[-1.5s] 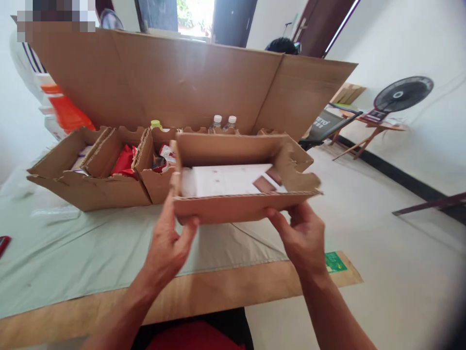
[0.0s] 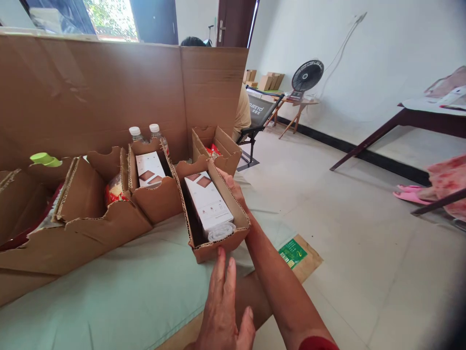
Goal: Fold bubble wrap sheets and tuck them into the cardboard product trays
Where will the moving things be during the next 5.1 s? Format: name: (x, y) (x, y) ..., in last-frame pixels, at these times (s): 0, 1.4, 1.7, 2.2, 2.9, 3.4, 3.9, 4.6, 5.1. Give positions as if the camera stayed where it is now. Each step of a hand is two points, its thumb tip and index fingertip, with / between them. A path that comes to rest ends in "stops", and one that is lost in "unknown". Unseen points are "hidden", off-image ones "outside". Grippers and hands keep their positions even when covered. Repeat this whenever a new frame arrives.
cardboard tray with white box: (211, 209) (198, 174) (196, 171) (191, 155) stops
cardboard tray with white box: (153, 181) (153, 181) (153, 181) (153, 181) (210, 249) (176, 229) (176, 212) (176, 211) (173, 208)
left hand: (239, 305)/(231, 262) (218, 229)/(215, 200) (215, 222)/(208, 195) (193, 295)/(198, 264) (125, 310)/(118, 274) (144, 289)/(129, 262) unknown
right hand: (227, 174)/(209, 168) (228, 173)/(228, 173) (227, 173)/(226, 171) (177, 193)/(168, 174) (273, 281)/(263, 258) (209, 245)/(220, 205) (202, 223)/(208, 206) (103, 239)/(131, 233) (104, 329)/(85, 332)

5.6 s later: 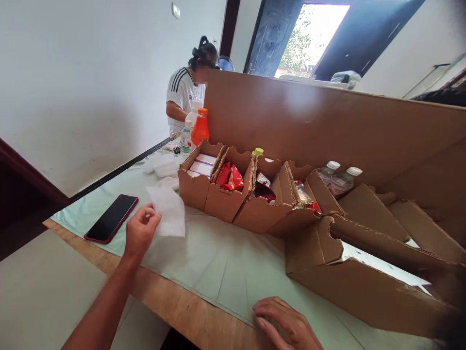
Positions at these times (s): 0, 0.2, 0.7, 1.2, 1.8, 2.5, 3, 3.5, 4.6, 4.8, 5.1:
long bubble wrap sheet: (167, 210) (191, 274) (225, 295) (207, 298) (189, 276) outside outside (274, 323) (276, 319) (265, 315) (274, 333)
short bubble wrap sheet: (169, 182) (169, 182) (169, 182) (155, 192) (154, 220) stops
left hand: (159, 213)/(155, 218) (174, 270)/(168, 278) (165, 196)/(165, 195) (147, 198)/(148, 198) (176, 283)/(183, 255) (244, 315)/(241, 295) (248, 324)/(240, 311) (227, 278)/(221, 252) (235, 295)/(230, 268) (224, 284)/(209, 274) (229, 263)/(222, 263)

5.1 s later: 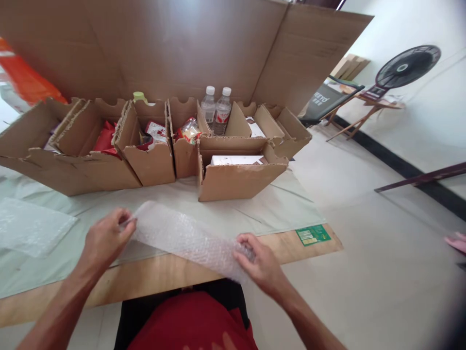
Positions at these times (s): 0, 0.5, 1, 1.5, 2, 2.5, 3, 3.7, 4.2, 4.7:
long bubble wrap sheet: (189, 240) (182, 262) (177, 222) (175, 225) (177, 224) (178, 222) (172, 246) (175, 252) (230, 210) (226, 150)
left hand: (135, 218)/(133, 221) (152, 246)/(172, 228) (164, 245)/(162, 226) (166, 262)/(168, 244) (166, 252)/(165, 239) (165, 230)/(164, 220) (166, 250)/(169, 240) (175, 246)/(169, 243) (192, 245)/(195, 225) (188, 235)/(193, 233)
right hand: (234, 251)/(231, 243) (199, 299)/(189, 292) (202, 249)/(206, 223) (189, 255)/(180, 254) (189, 257)/(181, 250) (186, 246)/(180, 237) (178, 250)/(175, 245) (183, 252)/(184, 231) (246, 204)/(246, 195) (234, 143)/(240, 142)

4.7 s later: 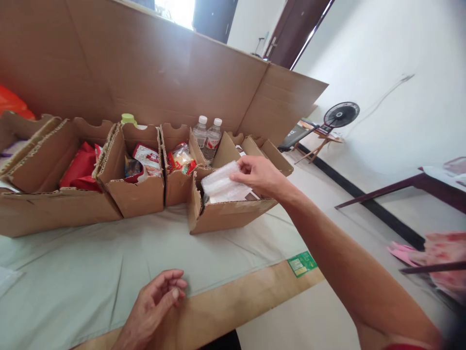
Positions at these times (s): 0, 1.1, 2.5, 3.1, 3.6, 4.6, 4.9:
cardboard tray with white box: (229, 199) (229, 199) (229, 199) (229, 199) (229, 199) (209, 223) (248, 215)
long bubble wrap sheet: (221, 182) (205, 195) (203, 197) (204, 205) (203, 203) (155, 228) (197, 215)
left hand: (179, 284)/(183, 275) (192, 259)/(188, 227) (196, 228)/(190, 207) (196, 228)/(193, 208) (194, 231)/(186, 206) (161, 262)/(156, 246) (180, 256)/(174, 231)
right hand: (229, 176)/(236, 176) (199, 194)/(201, 192) (200, 196)/(196, 195) (199, 201)/(201, 199) (283, 213)/(284, 202) (257, 248)/(261, 225) (264, 233)/(269, 215)

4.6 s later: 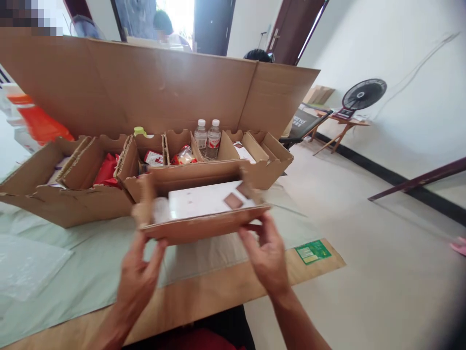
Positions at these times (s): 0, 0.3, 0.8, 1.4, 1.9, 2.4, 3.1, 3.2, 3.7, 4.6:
cardboard tray with white box: (202, 202) (235, 194) (214, 214) (215, 201) (228, 194) (222, 165) (217, 155) stops
cardboard tray with red cracker bag: (183, 152) (183, 152) (183, 152) (183, 152) (183, 152) (183, 152) (188, 160) (188, 162) (188, 165) (236, 218)
long bubble wrap sheet: (161, 209) (194, 199) (199, 238) (221, 226) (237, 213) hidden hidden hidden hidden hidden
left hand: (166, 234)/(163, 225) (180, 229)/(176, 212) (202, 278)/(188, 245) (237, 289)/(225, 245) (244, 276)/(247, 241) (241, 213)/(238, 196) (202, 250)/(206, 242) (189, 252)/(193, 245) (180, 263)/(184, 257) (201, 254)/(195, 236)
right hand: (245, 222)/(250, 204) (251, 211)/(258, 196) (254, 199)/(250, 188) (241, 173)/(233, 166) (253, 175)/(238, 170) (251, 186)/(237, 190) (191, 178)/(187, 175) (195, 184)/(192, 186) (187, 179)/(184, 178) (264, 249)/(269, 234)

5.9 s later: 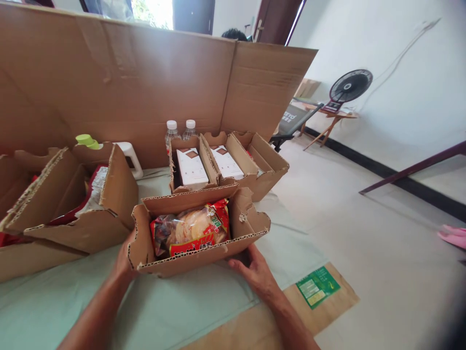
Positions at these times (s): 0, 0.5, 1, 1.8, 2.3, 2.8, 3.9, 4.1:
cardboard tray with red cracker bag: (198, 231) (208, 221) stops
short bubble wrap sheet: outside outside outside (148, 340) (193, 281) (182, 285) outside outside
right hand: (228, 258)/(231, 237) (241, 251)/(246, 239) (182, 315)/(178, 306) (210, 283)/(209, 261) (230, 298)/(221, 288) (219, 274)/(219, 279) outside/(152, 343) outside/(151, 344)

